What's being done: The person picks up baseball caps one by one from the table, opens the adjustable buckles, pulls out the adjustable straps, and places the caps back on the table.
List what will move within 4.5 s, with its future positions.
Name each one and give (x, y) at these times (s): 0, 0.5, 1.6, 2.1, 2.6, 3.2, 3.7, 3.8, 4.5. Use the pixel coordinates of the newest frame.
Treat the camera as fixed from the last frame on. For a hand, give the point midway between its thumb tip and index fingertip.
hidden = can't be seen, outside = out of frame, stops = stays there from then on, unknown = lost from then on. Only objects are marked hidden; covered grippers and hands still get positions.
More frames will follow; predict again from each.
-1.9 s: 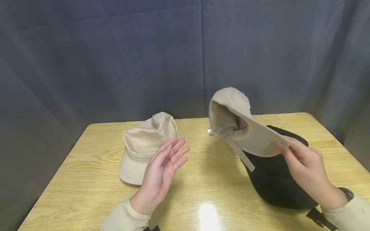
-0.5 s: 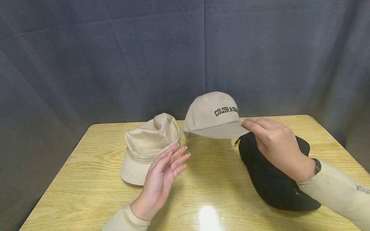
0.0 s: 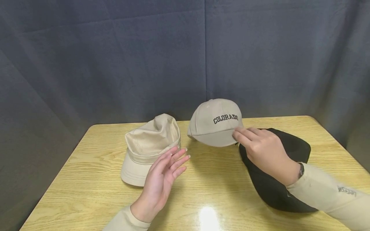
khaki COLORADO baseball cap: (216, 123) (214, 131) (212, 144) stops
black baseball cap: (277, 167) (277, 167) (277, 167) (277, 167) (277, 167) (277, 164) (277, 160) (278, 157) (286, 143)
left hand: (177, 147) (176, 149) (176, 150) (178, 151) (179, 151) (180, 151) stops
right hand: (238, 133) (226, 146) (218, 167) (234, 170) (260, 188) (274, 194) (281, 184) (283, 179) (306, 166)

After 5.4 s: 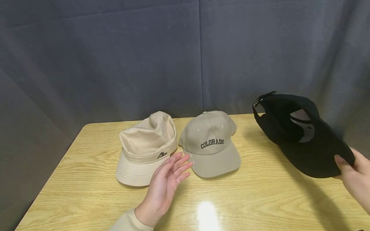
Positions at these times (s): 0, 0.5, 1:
black baseball cap: (301, 135) (294, 132) (286, 130)

